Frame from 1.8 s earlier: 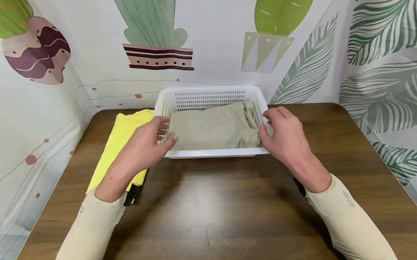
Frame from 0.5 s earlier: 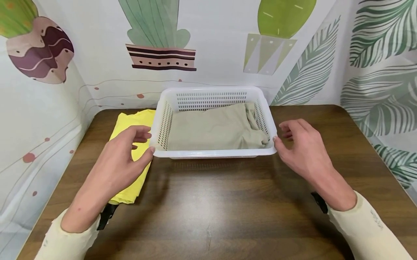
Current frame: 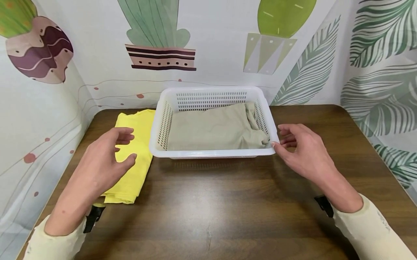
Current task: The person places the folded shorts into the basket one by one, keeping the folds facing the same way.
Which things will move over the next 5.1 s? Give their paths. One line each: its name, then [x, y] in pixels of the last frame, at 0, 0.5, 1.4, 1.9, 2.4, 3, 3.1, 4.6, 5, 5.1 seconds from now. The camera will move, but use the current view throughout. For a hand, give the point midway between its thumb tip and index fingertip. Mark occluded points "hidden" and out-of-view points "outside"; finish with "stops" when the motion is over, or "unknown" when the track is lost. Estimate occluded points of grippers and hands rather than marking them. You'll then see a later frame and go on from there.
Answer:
folded yellow shorts: [126, 154] [126, 154] [126, 154] [128, 155] [128, 155] [128, 156] [129, 157] [132, 169] [132, 173] [133, 174]
left hand: [134, 143] [131, 148] [121, 150] [124, 156] [124, 157] [128, 162] [129, 163] [133, 175] [137, 178] [138, 180]
right hand: [277, 137] [274, 141] [274, 141] [272, 144] stops

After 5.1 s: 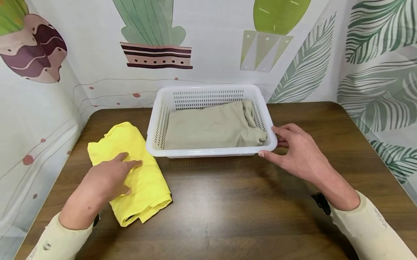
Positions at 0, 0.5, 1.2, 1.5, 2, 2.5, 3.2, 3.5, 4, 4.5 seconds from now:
folded yellow shorts: [129, 173] [133, 180] [142, 189] [146, 192] [155, 194] [164, 196] [173, 199] [174, 200] [178, 202] [192, 204]
left hand: [135, 180] [141, 187] [152, 195] [159, 197] [168, 198] [177, 197] [183, 199] [178, 202] [184, 204] [200, 206]

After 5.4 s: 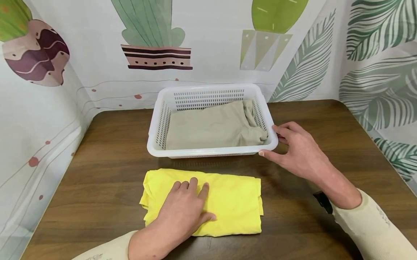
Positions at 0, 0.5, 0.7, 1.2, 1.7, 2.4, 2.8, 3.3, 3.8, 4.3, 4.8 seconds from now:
folded yellow shorts: [203, 202] [208, 202] [209, 201] [212, 200] stops
left hand: [212, 203] [217, 201] [218, 200] [222, 198] [222, 198] [222, 198] [218, 201] [211, 198] [199, 190] [188, 186] [175, 181]
right hand: [269, 140] [269, 140] [269, 140] [270, 141] [269, 141] [269, 141] [270, 141] [268, 142] [271, 144] [274, 145] [275, 151]

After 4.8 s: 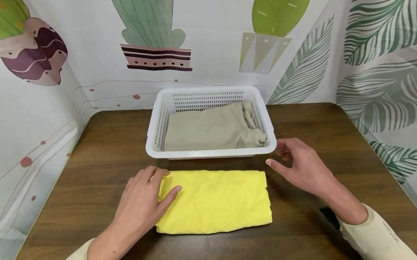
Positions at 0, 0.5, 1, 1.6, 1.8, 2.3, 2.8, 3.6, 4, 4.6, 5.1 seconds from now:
left hand: [174, 183] [168, 181] [164, 178] [164, 177] [163, 178] [164, 184] [164, 184] [165, 185] [168, 187] [171, 188] [172, 189]
right hand: [274, 154] [273, 160] [271, 163] [266, 167] [265, 169] [261, 178] [259, 182] [256, 185] [256, 186] stops

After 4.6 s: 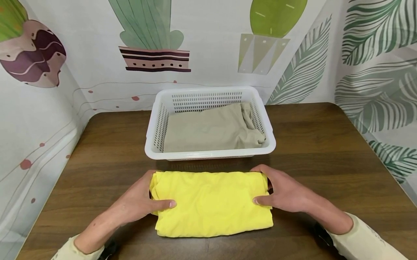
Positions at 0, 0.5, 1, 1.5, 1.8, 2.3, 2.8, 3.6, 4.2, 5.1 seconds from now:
left hand: [170, 190] [171, 190] [171, 189] [171, 188] [171, 187] [170, 187] [170, 187] [169, 186] [166, 186] [166, 179]
right hand: [253, 188] [253, 188] [253, 188] [253, 187] [254, 188] [255, 189] [256, 189] [258, 187] [261, 188] [265, 178]

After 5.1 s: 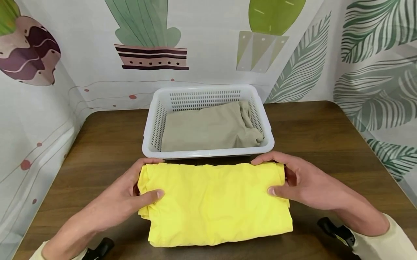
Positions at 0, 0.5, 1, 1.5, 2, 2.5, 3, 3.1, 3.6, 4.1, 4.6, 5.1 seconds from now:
folded yellow shorts: [215, 204] [214, 197] [215, 190] [215, 182] [216, 171] [216, 161] [216, 151] [216, 149] [216, 138] [214, 128] [213, 121] [212, 117]
left hand: [164, 180] [162, 173] [163, 165] [162, 158] [163, 147] [164, 139] [164, 134] [164, 132] [164, 121] [162, 110] [162, 104] [163, 101]
right hand: [264, 178] [263, 171] [267, 165] [268, 155] [270, 144] [270, 135] [269, 126] [270, 123] [270, 111] [266, 102] [264, 96] [260, 93]

